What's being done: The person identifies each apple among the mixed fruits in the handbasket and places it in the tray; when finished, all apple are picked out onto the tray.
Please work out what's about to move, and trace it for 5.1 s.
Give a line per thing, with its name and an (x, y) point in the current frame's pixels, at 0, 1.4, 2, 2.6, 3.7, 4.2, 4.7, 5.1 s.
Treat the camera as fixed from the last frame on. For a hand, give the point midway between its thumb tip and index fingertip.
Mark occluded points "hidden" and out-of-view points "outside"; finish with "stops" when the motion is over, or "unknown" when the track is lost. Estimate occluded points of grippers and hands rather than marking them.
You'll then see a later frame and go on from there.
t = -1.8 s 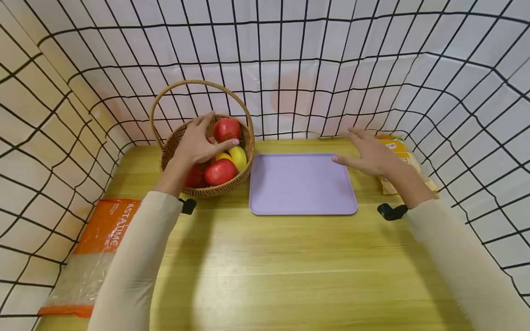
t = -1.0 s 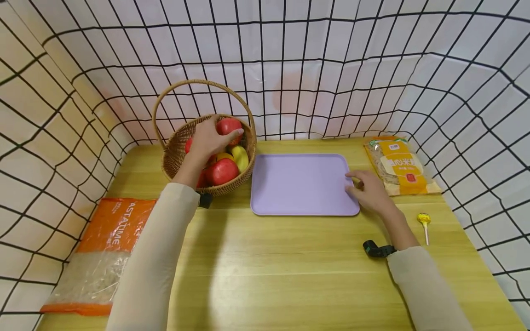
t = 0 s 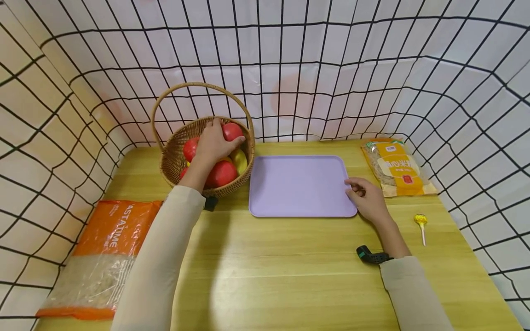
red apple: (231, 134) (229, 139) (230, 144) (256, 147) (281, 161) stops
left hand: (236, 131) (237, 134) (239, 139) (265, 142) (286, 158) stops

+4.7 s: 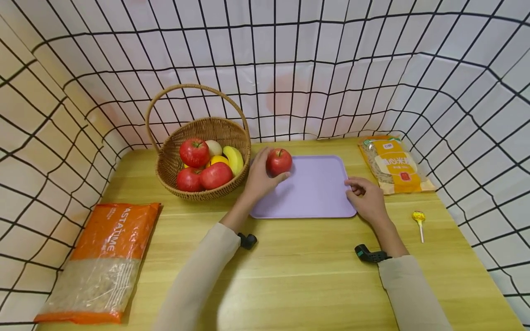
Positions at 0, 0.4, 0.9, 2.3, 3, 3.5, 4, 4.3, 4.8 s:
red apple: (194, 153) (194, 153) (194, 153) (194, 151) (195, 150) (196, 150) (194, 147) (197, 146) (215, 147)
left hand: (285, 160) (283, 159) (241, 147) (200, 145) (203, 147) (203, 147) (204, 143) (206, 142) (224, 143)

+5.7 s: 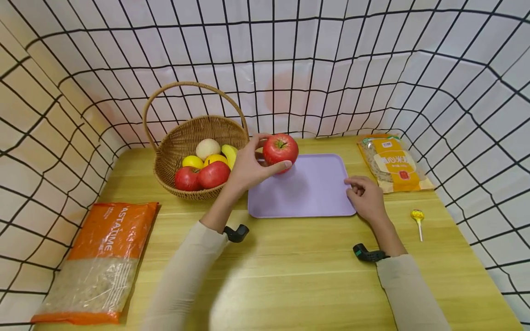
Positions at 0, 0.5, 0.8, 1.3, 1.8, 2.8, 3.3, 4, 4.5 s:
red apple: (281, 152) (309, 157) (314, 159) (329, 157) (331, 155) (321, 159) stops
left hand: (285, 149) (311, 154) (314, 156) (321, 153) (339, 160) (324, 160) (284, 161) (227, 164) (218, 167)

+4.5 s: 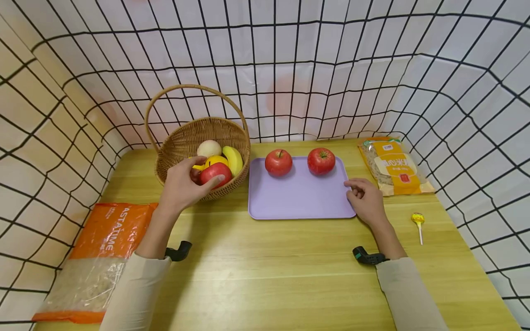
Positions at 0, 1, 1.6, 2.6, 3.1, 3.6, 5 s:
red apple: (215, 176) (215, 179) (214, 176) (212, 165) (229, 158) (259, 163) (279, 193)
left hand: (218, 169) (224, 176) (224, 171) (222, 160) (240, 153) (269, 162) (287, 193)

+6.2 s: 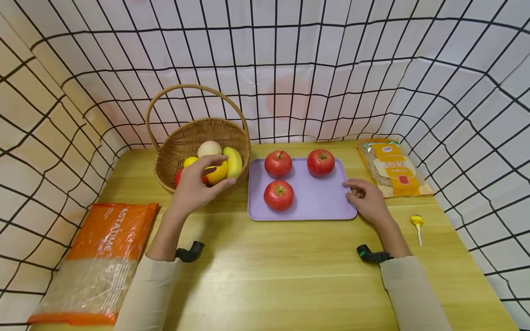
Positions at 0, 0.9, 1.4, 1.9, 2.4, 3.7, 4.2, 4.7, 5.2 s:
red apple: (187, 179) (187, 179) (195, 179) (196, 180) (196, 180) (216, 161) (243, 159) (283, 169) (317, 179)
left hand: (235, 170) (202, 164) (202, 166) (206, 173) (204, 181) (224, 155) (251, 156) (288, 165) (321, 175)

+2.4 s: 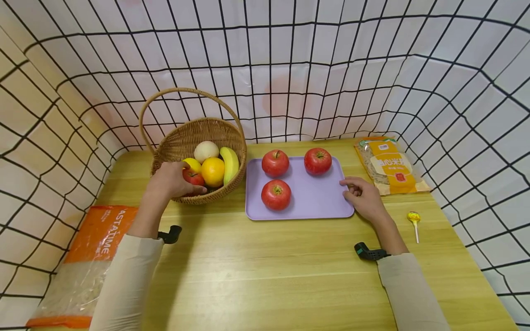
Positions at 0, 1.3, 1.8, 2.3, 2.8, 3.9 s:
red apple: (192, 181) (211, 161) (237, 159) (278, 169) (312, 178) (322, 188)
left hand: (201, 181) (220, 155) (247, 156) (284, 164) (317, 174) (326, 182)

